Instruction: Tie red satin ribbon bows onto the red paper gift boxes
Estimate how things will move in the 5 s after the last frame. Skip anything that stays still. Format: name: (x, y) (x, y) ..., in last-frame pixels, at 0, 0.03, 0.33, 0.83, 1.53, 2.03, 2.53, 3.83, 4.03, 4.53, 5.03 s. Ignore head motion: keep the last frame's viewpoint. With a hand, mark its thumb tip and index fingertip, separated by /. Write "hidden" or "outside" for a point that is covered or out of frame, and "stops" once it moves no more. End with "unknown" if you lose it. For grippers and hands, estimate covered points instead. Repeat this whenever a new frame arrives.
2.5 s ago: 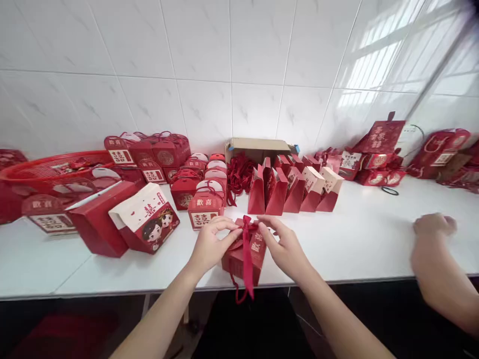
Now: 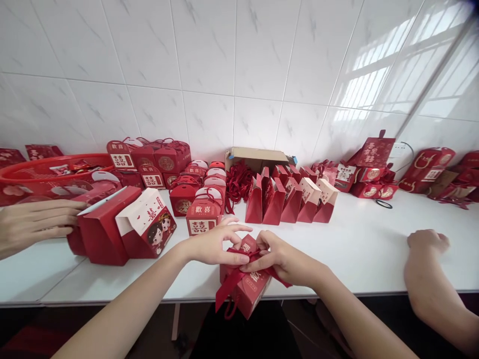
red gift box with cord handles: (246, 279) (246, 279) (247, 280) (248, 282) (249, 280) (250, 281) (249, 283) (246, 284) (246, 284) (244, 278) (270, 269)
red satin ribbon: (242, 267) (243, 267) (243, 266) (245, 265) (251, 257) (250, 254) (251, 251) (250, 256) (252, 255) (247, 253) (275, 248)
left hand: (250, 261)/(235, 262) (251, 258)/(235, 260) (253, 245)/(238, 253) (250, 244)/(239, 250) (256, 249)/(245, 252) (256, 247)/(242, 246) (259, 249)/(241, 247) (251, 255)/(238, 249) (253, 252)/(237, 251) (216, 259)/(216, 250) (221, 260)/(219, 255)
right hand: (262, 263)/(242, 271) (261, 263)/(242, 271) (261, 263)/(241, 269) (264, 263)/(242, 271) (263, 251)/(258, 244) (262, 248)/(259, 240) (260, 244)/(260, 250) (270, 247)/(271, 250) (273, 246)/(272, 248) (242, 320)/(280, 258) (271, 297)/(295, 254)

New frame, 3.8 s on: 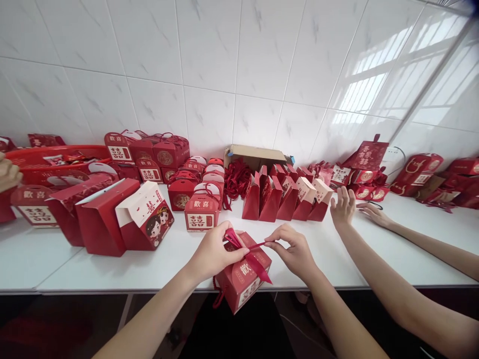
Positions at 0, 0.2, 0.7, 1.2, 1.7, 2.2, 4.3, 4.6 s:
red gift box with cord handles: (242, 275) (241, 274) (240, 270) (265, 263) (301, 268) hidden hidden hidden
red satin ribbon: (246, 249) (248, 248) (243, 247) (270, 243) (308, 249) hidden hidden hidden
bunch of three red paper gift bags: (108, 217) (108, 217) (108, 217) (108, 217) (108, 217) (108, 217) (113, 219) (116, 245)
left hand: (248, 248)/(235, 242) (250, 245)/(234, 244) (213, 252)/(213, 244) (217, 253)/(216, 249) (217, 253)/(214, 254) (217, 253)/(214, 253) (93, 231)/(88, 226) (96, 259)/(81, 257)
right hand: (266, 241)/(266, 244) (269, 240)/(268, 243) (237, 309)/(274, 252) (264, 289)/(290, 249) (296, 289)/(327, 258) unknown

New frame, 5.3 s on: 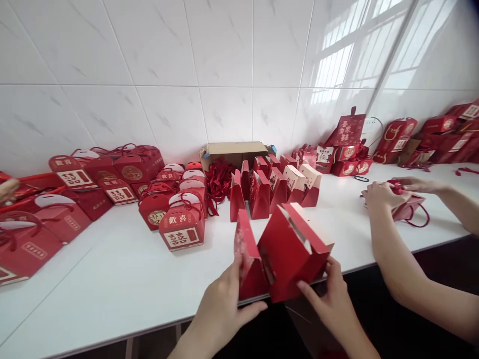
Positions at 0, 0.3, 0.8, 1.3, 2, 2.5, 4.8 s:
bunch of three red paper gift bags: (284, 254) (315, 231) (315, 215) (306, 207) (303, 207) stops
red gift bag with gold print: (237, 197) (237, 197) (237, 197) (237, 197) (244, 195) (249, 196) (245, 195)
left hand: (260, 302)/(245, 254) (288, 266)/(280, 231) (291, 249)/(282, 218) (284, 239)/(275, 214) (240, 216)/(240, 205) (246, 216)/(246, 205) unknown

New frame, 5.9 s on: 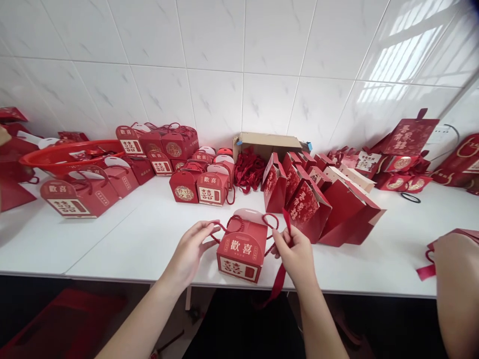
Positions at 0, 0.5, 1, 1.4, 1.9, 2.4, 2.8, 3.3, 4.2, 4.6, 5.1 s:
red gift box with cord handles: (242, 249) (243, 250) (254, 254) (254, 253) (255, 251) (257, 257) (250, 240) (255, 257) (257, 271) (260, 273) (262, 275)
red satin ribbon: (282, 267) (301, 280) (278, 268) (270, 260) (272, 258) (270, 257) (263, 309) (325, 297) (266, 247) (266, 247) (262, 249)
left hand: (215, 225)/(217, 230) (212, 252)/(212, 244) (250, 271)/(246, 272) (250, 273)/(245, 277) (270, 264)/(273, 252) (264, 268)/(272, 238) outside/(328, 288) (240, 227)/(239, 224) (239, 241)/(238, 246) (238, 244)/(239, 250) (238, 245)/(235, 262)
right hand: (273, 231)/(291, 245) (302, 264)/(299, 297) (281, 273)/(281, 312) (272, 273)/(275, 302) (274, 264)/(279, 294) (274, 266)/(271, 280) (282, 265)/(273, 248) (416, 302)/(364, 304) (275, 240)/(276, 260) (275, 242)/(276, 259) (274, 245)/(280, 264)

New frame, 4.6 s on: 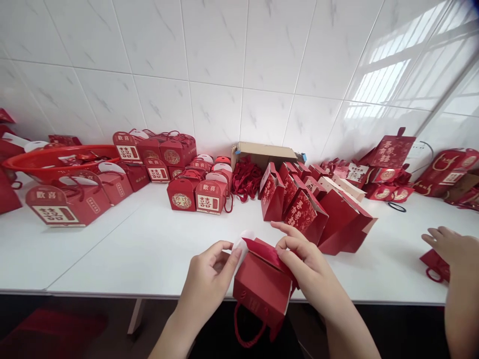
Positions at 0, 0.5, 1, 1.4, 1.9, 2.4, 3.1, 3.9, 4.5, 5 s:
red satin ribbon: (269, 254) (266, 256) (269, 256) (271, 257) (271, 254) (271, 256) (270, 256) (275, 266) stops
plain red paper gift bag: hidden hidden hidden hidden hidden hidden (144, 220) (144, 216) (262, 211) (285, 220)
left hand: (241, 252)/(242, 258) (242, 253)/(238, 271) (245, 256)/(242, 271) (247, 264)/(244, 274) (229, 249)/(236, 250) (242, 254)/(245, 258) (238, 252)/(238, 258) (153, 226)/(119, 216) (260, 228)/(250, 211) (272, 219)/(269, 214)
right hand: (279, 249)/(280, 266) (278, 252)/(285, 271) (278, 247)/(282, 267) (280, 242)/(286, 263) (278, 242)/(280, 261) (278, 242)/(279, 262) (279, 244)/(281, 265) (291, 246)/(294, 221) (280, 345)/(308, 258) (274, 318)/(305, 256)

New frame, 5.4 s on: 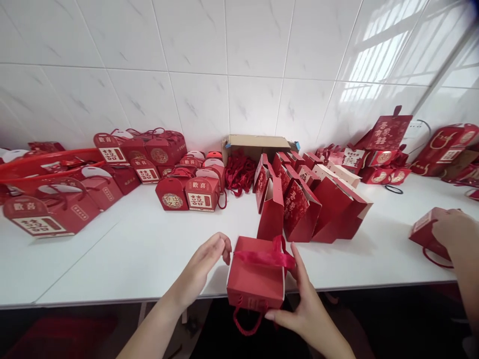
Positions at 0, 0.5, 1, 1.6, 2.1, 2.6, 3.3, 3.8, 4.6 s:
red gift box with cord handles: (257, 273) (257, 277) (254, 284) (258, 286) (259, 285) (261, 280) (258, 279) (263, 275) (262, 274)
red satin ribbon: (269, 258) (256, 262) (246, 256) (244, 251) (246, 251) (238, 252) (258, 255) (262, 261) (262, 259)
left hand: (222, 239)/(228, 257) (231, 263)/(224, 271) (233, 272)/(230, 277) (235, 279)/(229, 283) (232, 247)/(231, 264) (187, 246)/(184, 244) (227, 252)/(211, 271) (223, 262)/(209, 280) (234, 258)/(226, 269)
right hand: (267, 311)/(294, 246) (259, 258)/(259, 253) (248, 252)/(249, 267) (243, 245)/(246, 263) (244, 242)/(249, 258) (291, 265)/(283, 248) (297, 257)/(308, 278) (290, 259)/(301, 281) (286, 260)/(286, 271)

